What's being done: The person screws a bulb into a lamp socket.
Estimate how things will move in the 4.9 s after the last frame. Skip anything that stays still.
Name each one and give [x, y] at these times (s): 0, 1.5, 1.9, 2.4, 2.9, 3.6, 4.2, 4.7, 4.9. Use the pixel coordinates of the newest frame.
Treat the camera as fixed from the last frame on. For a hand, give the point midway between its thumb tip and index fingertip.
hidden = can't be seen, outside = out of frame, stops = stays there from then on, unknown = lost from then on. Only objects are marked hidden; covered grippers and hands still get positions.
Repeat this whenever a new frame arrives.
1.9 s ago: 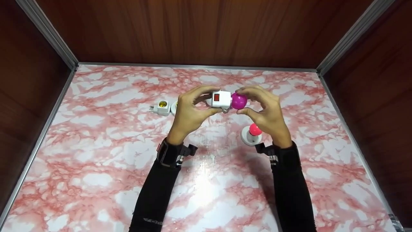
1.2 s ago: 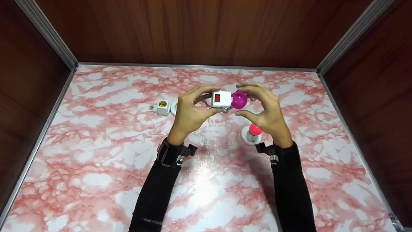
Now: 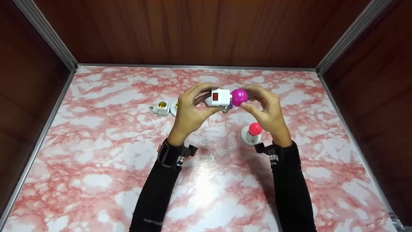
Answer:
white square socket with red switch: [220, 97] [232, 110] [232, 126] [233, 135] stops
purple bulb: [239, 97] [240, 98] [238, 116] [235, 125] [236, 129] stops
left hand: [223, 95] [234, 108] [234, 124] [232, 133] [232, 134] [231, 134] [227, 123] [218, 99] [217, 96]
right hand: [244, 94] [247, 94] [243, 113] [241, 124] [242, 127] [243, 127] [249, 116] [270, 101] [278, 102]

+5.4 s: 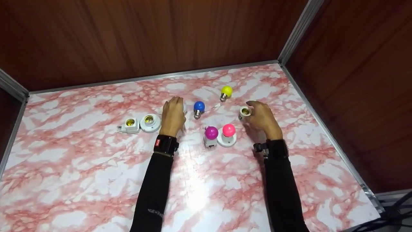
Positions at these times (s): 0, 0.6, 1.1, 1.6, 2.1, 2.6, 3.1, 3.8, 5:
white bulb: [185, 108] [184, 108] [183, 106] [175, 102] [174, 102] [183, 104] [187, 107] stops
white round plug-in socket: [245, 113] [245, 112] [244, 107] [230, 101] [212, 100] [200, 105] [198, 108] [199, 108] [202, 104]
left hand: [185, 105] [185, 106] [185, 102] [182, 98] [183, 97] [190, 100] [194, 102] [194, 102] [193, 99]
right hand: [248, 109] [246, 112] [245, 107] [233, 99] [219, 95] [209, 100] [205, 104] [203, 103] [209, 99]

